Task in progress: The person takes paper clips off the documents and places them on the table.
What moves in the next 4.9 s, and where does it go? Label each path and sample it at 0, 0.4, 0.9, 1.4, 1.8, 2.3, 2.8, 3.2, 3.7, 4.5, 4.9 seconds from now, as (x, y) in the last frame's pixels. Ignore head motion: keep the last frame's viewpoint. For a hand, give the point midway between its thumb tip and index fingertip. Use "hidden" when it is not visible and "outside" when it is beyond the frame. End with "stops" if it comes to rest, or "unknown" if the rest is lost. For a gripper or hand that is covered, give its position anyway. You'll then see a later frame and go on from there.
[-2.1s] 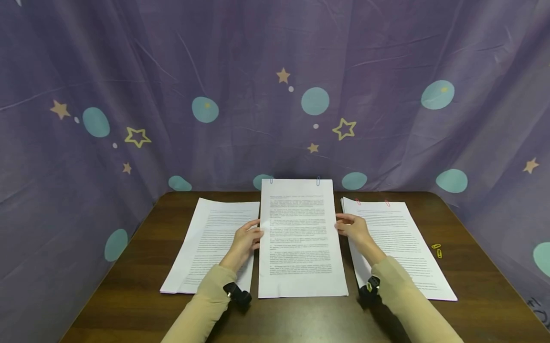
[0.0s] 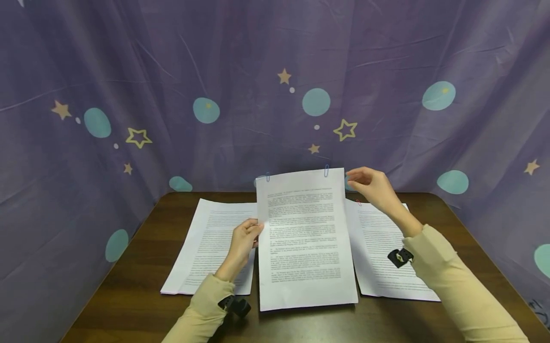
blue paper clip: (327, 171) (327, 171) (332, 177) (336, 180) (337, 178) (348, 170) (375, 178) (395, 189) (418, 206) (447, 241) (453, 255)
right hand: (340, 179) (334, 170) (329, 171) (329, 173) (331, 171) (344, 165) (369, 173) (390, 183) (414, 201) (445, 236) (453, 249)

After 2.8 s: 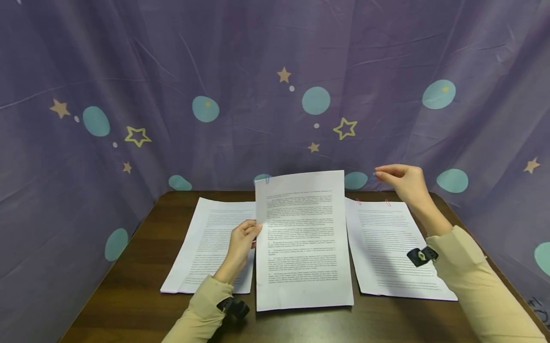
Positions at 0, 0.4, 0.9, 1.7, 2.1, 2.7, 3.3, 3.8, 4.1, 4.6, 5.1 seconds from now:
blue paper clip: (375, 177) (395, 188) (418, 205) (447, 239) (453, 254) (457, 266) (453, 269) (449, 270) stops
right hand: (369, 172) (390, 181) (414, 200) (445, 235) (453, 248) (450, 262) (446, 266) (447, 262) (436, 247) (405, 224) (367, 204)

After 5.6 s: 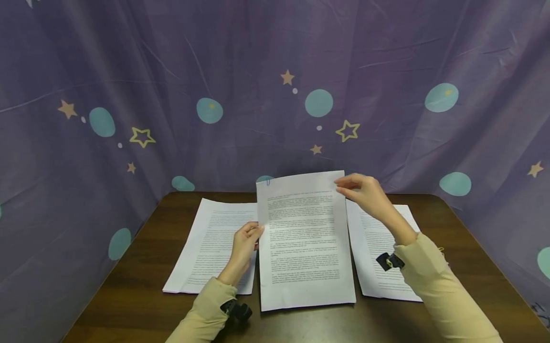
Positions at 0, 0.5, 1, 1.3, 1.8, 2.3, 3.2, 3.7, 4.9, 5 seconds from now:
blue paper clip: (268, 182) (268, 182) (268, 182) (268, 182) (276, 185) (277, 186) (279, 185) (283, 179) (338, 189) (343, 191)
right hand: (330, 187) (298, 182) (278, 180) (272, 181) (270, 182) (270, 183) (272, 183) (277, 176) (336, 184) (341, 186)

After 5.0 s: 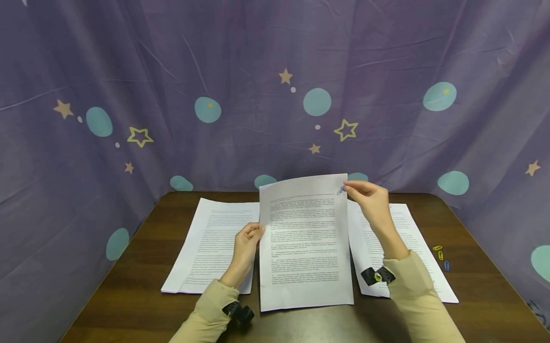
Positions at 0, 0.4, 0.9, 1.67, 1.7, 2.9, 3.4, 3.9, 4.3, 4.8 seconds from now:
blue paper clip: (341, 191) (363, 196) (397, 204) (433, 223) (434, 224) (455, 268) (454, 272) stops
right hand: (339, 186) (362, 191) (396, 199) (429, 217) (430, 218) (449, 265) (450, 269) (449, 270) (444, 260) (413, 239)

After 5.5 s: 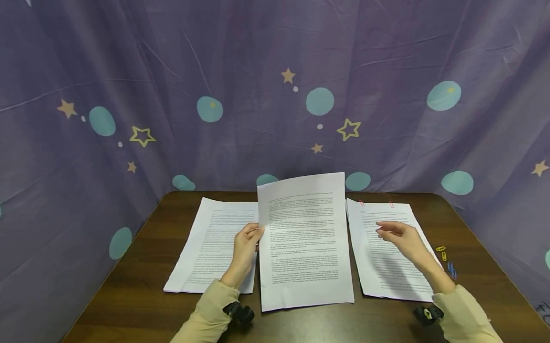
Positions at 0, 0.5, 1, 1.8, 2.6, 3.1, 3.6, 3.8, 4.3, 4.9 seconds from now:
left hand: (257, 227) (257, 228) (258, 227) (263, 224) (264, 229) (264, 230) (265, 231) (265, 228) (277, 220) (305, 224)
right hand: (372, 228) (350, 227) (340, 230) (337, 231) (332, 236) (331, 237) (333, 237) (334, 236) (351, 230) (379, 230)

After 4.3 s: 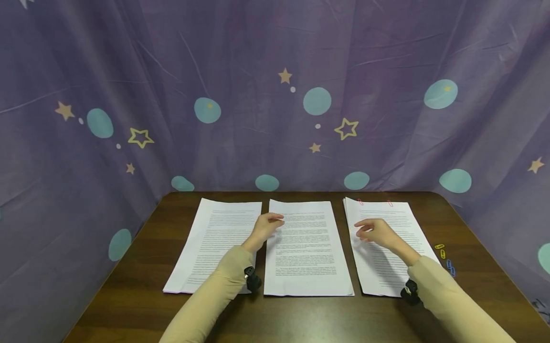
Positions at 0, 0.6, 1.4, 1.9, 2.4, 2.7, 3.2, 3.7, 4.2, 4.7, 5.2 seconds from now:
printed pages with pink clips: (400, 248) (400, 248) (400, 248) (400, 248) (400, 248) (400, 248) (400, 248) (397, 251) (394, 245) (385, 245) (370, 242)
left hand: (277, 220) (305, 223) (336, 232) (346, 236) (348, 235) (348, 235) (349, 234) (346, 234) (345, 237) (334, 235) (321, 231)
right hand: (351, 230) (378, 229) (406, 233) (412, 235) (414, 237) stops

